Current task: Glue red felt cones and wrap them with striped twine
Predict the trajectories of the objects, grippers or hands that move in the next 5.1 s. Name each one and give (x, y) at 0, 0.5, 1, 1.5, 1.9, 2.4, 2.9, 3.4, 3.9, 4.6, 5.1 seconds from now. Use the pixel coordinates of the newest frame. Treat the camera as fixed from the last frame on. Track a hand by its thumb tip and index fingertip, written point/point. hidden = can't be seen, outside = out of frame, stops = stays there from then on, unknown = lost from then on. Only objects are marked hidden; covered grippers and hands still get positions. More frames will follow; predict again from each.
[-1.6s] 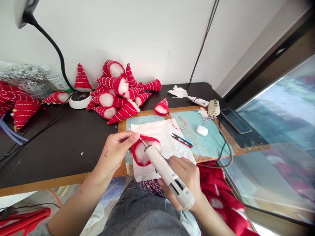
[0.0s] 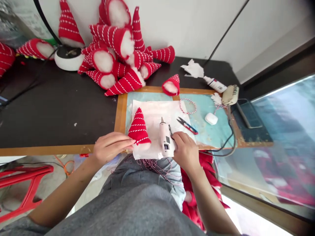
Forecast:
white hot glue gun: (166, 138) (159, 176) (157, 171) (157, 168) (159, 167) (156, 172) (154, 170) (172, 147) (164, 121) (170, 126) (170, 126)
red felt cone wrapped with striped twine: (139, 129) (137, 130) (137, 130) (137, 130) (137, 130) (137, 130) (137, 130) (136, 132) (141, 130) (133, 131) (136, 135)
left hand: (132, 147)/(136, 144) (130, 144)/(130, 144) (129, 145)/(129, 144) (129, 145)/(129, 145) (129, 144)/(128, 145) (130, 145)/(129, 146) (129, 145)/(129, 146) (124, 145)/(125, 144) (140, 129)/(136, 128) (133, 136)/(133, 123) (133, 141)/(134, 124)
right hand: (174, 144)/(170, 141) (152, 182)/(156, 177) (152, 177)/(158, 178) (152, 176)/(157, 177) (154, 174)/(159, 177) (149, 177)/(155, 177) (148, 175)/(154, 175) (170, 151)/(171, 151) (171, 128)/(168, 119) (138, 143)/(136, 141) (144, 133)/(149, 125)

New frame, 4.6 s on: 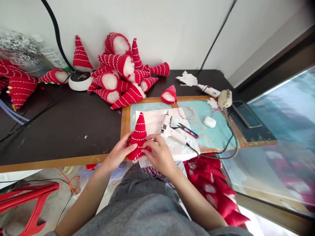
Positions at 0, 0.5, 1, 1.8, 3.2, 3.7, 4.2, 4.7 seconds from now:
red felt cone wrapped with striped twine: (138, 138) (140, 142) (136, 137) (129, 134) (126, 129) (129, 126) (131, 127) (135, 130)
left hand: (138, 143)/(137, 132) (138, 147)/(138, 132) (126, 144)/(128, 136) (120, 144)/(123, 131) (120, 128)/(132, 130) (131, 128)/(136, 125) (137, 128)/(134, 123) (142, 137)/(132, 123)
right hand: (143, 149)/(141, 147) (148, 139)/(152, 131) (135, 121)/(141, 118) unknown

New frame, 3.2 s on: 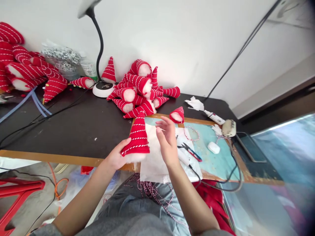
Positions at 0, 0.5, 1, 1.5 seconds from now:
red felt cone wrapped with striped twine: (137, 138) (141, 136) (142, 138) (144, 141)
left hand: (133, 137)/(141, 141) (142, 139)/(146, 136) (148, 140)/(144, 134) (150, 149)/(142, 134)
right hand: (155, 128)/(156, 121) (151, 149)/(145, 147) (154, 153)/(148, 149) (159, 149)/(159, 137)

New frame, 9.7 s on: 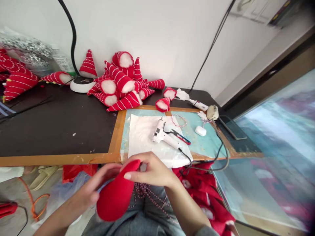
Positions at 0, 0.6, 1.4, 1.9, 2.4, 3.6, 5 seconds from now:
white hot glue gun: (163, 134) (163, 134) (171, 211) (158, 209) (158, 204) (155, 203) (170, 198)
plain red felt cone: (117, 193) (130, 192) (118, 180) (110, 171) (108, 169) (106, 168) (107, 178)
left hand: (95, 191)/(119, 168) (129, 172)/(140, 172) (120, 175)/(124, 161) (114, 170)/(118, 157) (111, 169)/(117, 156) (110, 167)/(116, 156) (113, 172)/(108, 162)
right hand: (121, 182)/(121, 176) (169, 144)/(170, 130) (162, 213)/(163, 206) (153, 220)/(156, 216) (152, 209)/(155, 213) (149, 209)/(153, 211) (160, 202)/(158, 199)

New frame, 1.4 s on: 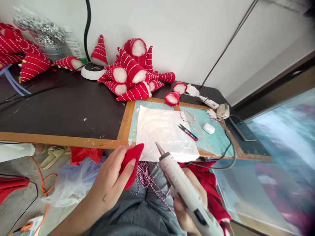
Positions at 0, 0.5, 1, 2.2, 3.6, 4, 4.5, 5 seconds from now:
white hot glue gun: (187, 193) (171, 192) (169, 188) (165, 187) (180, 184) (177, 194) (174, 190) (175, 188)
plain red felt cone: (128, 164) (121, 154) (119, 153) (118, 152) (118, 161) (127, 186) (127, 188) (127, 189)
left hand: (130, 159)/(134, 148) (124, 154)/(129, 143) (122, 153)/(129, 142) (121, 151)/(127, 142) (124, 156)/(120, 147) (130, 158)/(132, 153) (130, 158)/(134, 154) (132, 157)/(135, 156)
right hand: (174, 196)/(173, 190) (165, 201)/(165, 199) (162, 192)/(163, 197) (159, 192)/(161, 196) (169, 188)/(166, 185) (168, 202)/(156, 189) (169, 199)/(162, 197) (169, 196)/(163, 195)

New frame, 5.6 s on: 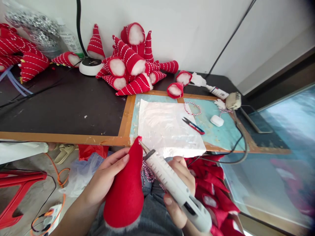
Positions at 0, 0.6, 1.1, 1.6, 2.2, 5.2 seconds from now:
white hot glue gun: (176, 188) (175, 148) (172, 126) (174, 130) stops
plain red felt cone: (125, 188) (123, 189) (136, 177) (179, 210) (180, 194) (203, 195)
bundle of red and white striped twine: (148, 172) (148, 172) (148, 172) (148, 172) (148, 172) (171, 212)
left hand: (130, 154)/(134, 149) (130, 156)/(133, 151) (130, 156)/(135, 150) (141, 195)/(145, 193) (130, 175)/(129, 176) (139, 161)/(134, 156)
right hand: (170, 196)/(164, 191) (168, 154)/(171, 156) (177, 135)/(179, 121) (178, 205)/(178, 188) (177, 187)/(177, 176) (200, 177)/(201, 168)

